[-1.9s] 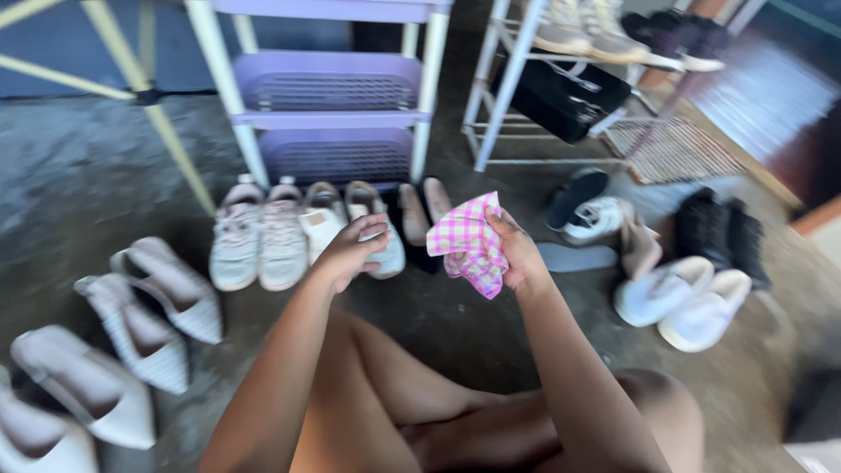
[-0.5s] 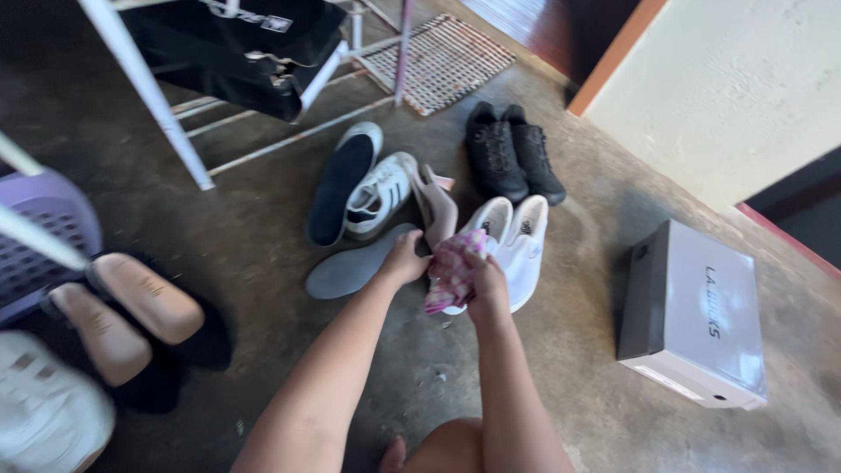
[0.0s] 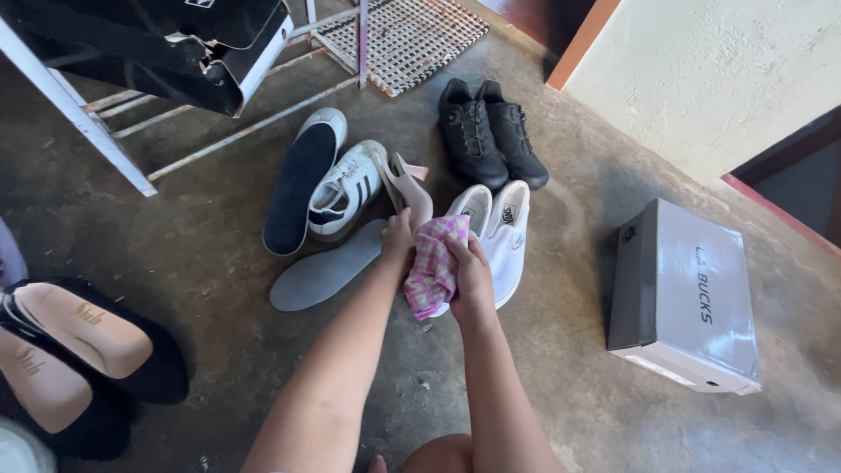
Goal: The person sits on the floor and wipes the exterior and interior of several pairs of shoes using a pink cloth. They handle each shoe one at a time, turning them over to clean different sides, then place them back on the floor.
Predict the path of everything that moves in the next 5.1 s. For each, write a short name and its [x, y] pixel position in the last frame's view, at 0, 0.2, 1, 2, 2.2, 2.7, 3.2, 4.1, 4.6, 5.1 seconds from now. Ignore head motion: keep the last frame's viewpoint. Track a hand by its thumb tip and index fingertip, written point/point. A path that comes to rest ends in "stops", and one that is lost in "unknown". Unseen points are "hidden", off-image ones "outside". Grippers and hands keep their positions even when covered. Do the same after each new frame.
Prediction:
pink checkered cloth: [435, 264] [442, 263] [243, 341] [226, 445] [236, 433] [108, 452] [221, 383] [36, 455] [101, 400] [80, 448]
beige slingback high heel: [409, 194] [411, 202] [137, 294] outside outside outside outside outside outside outside
left hand: [428, 227]/[407, 205] [425, 251]/[405, 215] [228, 363]/[187, 304] outside/[134, 393] outside/[105, 400] outside/[111, 406] outside/[105, 424] outside/[60, 421] outside/[60, 421] outside/[69, 409]
right hand: [453, 238]/[449, 227] [460, 238]/[458, 225] [263, 319]/[261, 267] [192, 411]/[189, 377] [200, 407]/[204, 376] outside [227, 373]/[237, 322] outside [104, 422]/[72, 373] outside/[54, 444]

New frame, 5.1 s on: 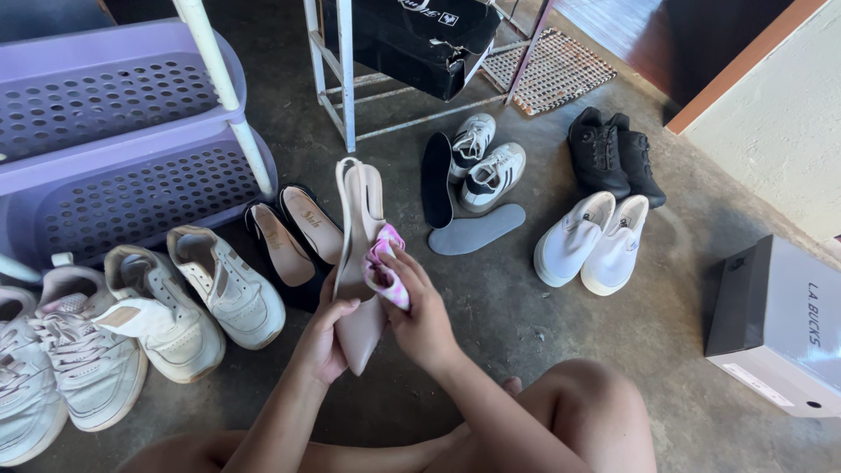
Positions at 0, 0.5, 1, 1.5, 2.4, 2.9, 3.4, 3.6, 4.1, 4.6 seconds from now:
pink checkered cloth: [388, 265] [397, 259] [399, 256] [412, 231] [489, 187] [486, 225] [507, 211] [425, 243] [374, 307] [359, 332]
beige slingback high heel: [359, 267] [372, 276] [373, 277] [385, 284] [407, 286] [400, 282] [415, 270] [395, 258] [365, 239] [343, 240]
left hand: [353, 301]/[349, 260] [361, 312]/[364, 267] [361, 315]/[366, 267] [372, 316]/[384, 267] [391, 329]/[385, 268] [364, 294]/[366, 265] [384, 323]/[392, 272] [382, 313]/[376, 262] [306, 277]/[361, 265] [298, 275]/[361, 265]
right hand: [389, 306]/[382, 255] [396, 298]/[395, 244] [401, 294]/[398, 241] [409, 258]/[414, 204] [470, 198]/[491, 170] [480, 200]/[475, 196] [479, 204]/[480, 185] [417, 268]/[422, 228] [373, 337]/[358, 293] [360, 366]/[344, 315]

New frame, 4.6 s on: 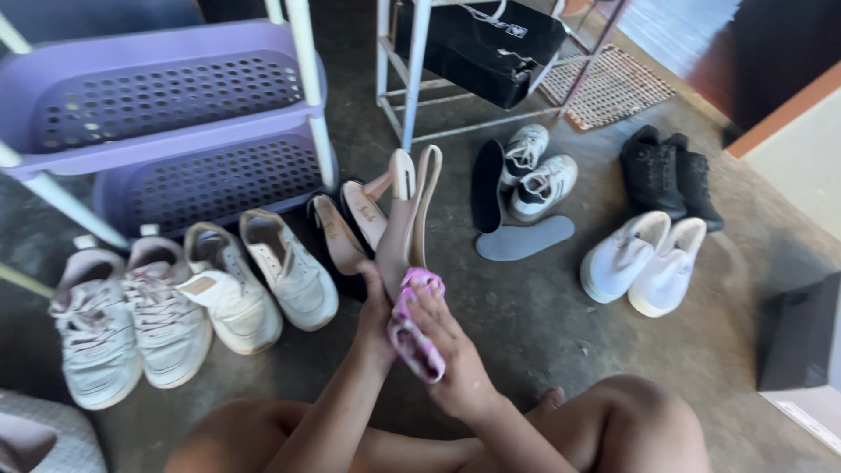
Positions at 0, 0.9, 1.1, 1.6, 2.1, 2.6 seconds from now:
pink checkered cloth: [415, 325] [441, 298] [459, 259] [496, 228] [625, 200] [625, 195]
beige slingback high heel: [401, 236] [428, 228] [451, 245] [470, 265] [471, 272] [499, 303]
left hand: [358, 265]/[415, 263] [402, 266]/[404, 239] [431, 279]/[426, 245] [453, 279]/[450, 247] [425, 271]/[471, 262] [449, 270]/[518, 277]
right hand: [412, 358]/[403, 307] [436, 315]/[427, 272] [451, 280]/[448, 239] [475, 251]/[476, 212] [657, 179]/[645, 167] [602, 210]/[600, 182]

